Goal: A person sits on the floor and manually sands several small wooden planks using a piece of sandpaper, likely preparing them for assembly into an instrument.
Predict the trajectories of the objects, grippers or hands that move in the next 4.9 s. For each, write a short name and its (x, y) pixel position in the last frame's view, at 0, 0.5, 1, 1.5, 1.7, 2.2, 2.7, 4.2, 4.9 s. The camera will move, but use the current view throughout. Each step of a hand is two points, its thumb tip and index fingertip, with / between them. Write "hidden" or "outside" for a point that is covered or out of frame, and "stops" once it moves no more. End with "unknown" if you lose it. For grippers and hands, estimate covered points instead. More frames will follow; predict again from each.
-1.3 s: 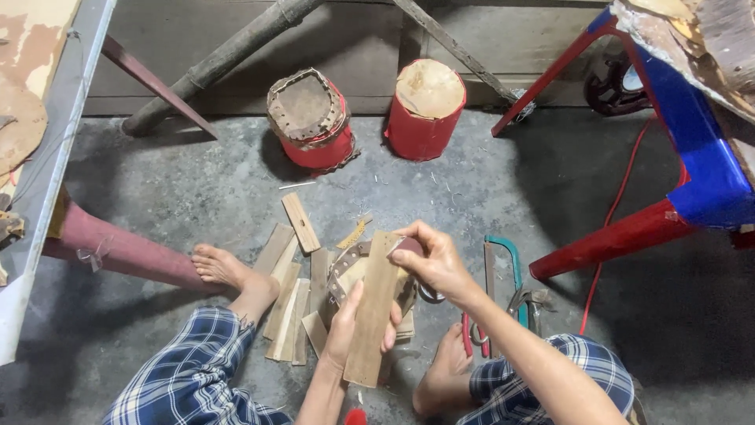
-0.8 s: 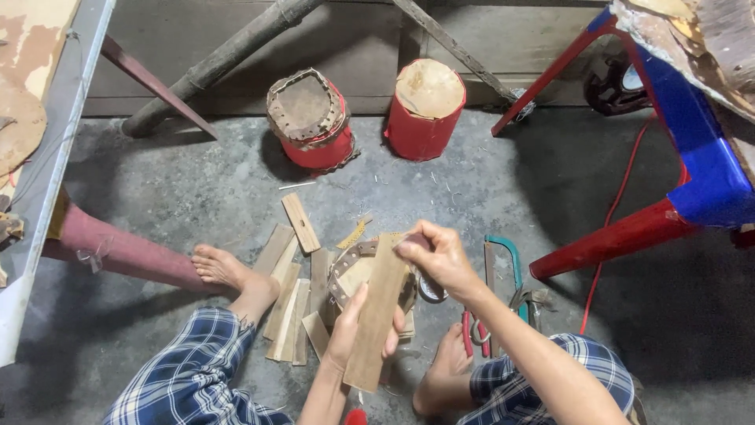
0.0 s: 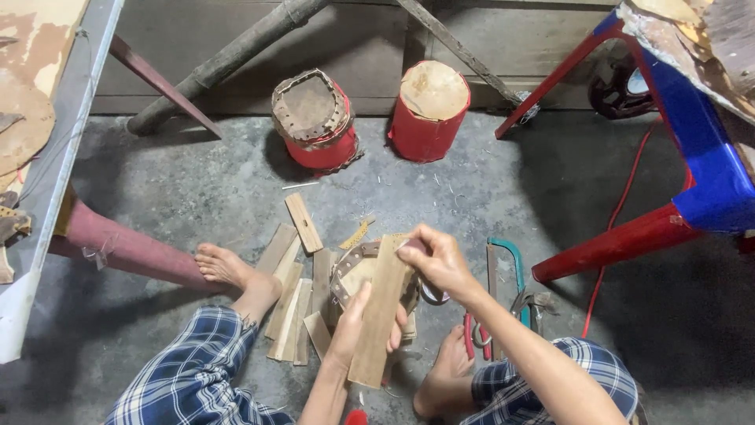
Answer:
folded reddish sandpaper: (423, 272) (426, 270) (425, 268) (425, 270) (423, 270) (424, 270) (424, 269) (413, 259) (416, 259)
left hand: (364, 281)/(399, 282) (365, 284)/(400, 288) (362, 285)/(397, 289) (363, 285)/(400, 286) (363, 284)/(401, 288) (364, 283)/(400, 290) (361, 283)/(397, 285) (364, 284)/(388, 275) (387, 292)/(404, 276)
right hand: (402, 252)/(405, 254) (405, 245)/(412, 252) (408, 242)/(411, 250) (409, 245)/(414, 254) (404, 246)/(408, 251) (407, 241)/(411, 250) (406, 244)/(409, 253) (397, 260)/(387, 237) (400, 246)/(402, 250)

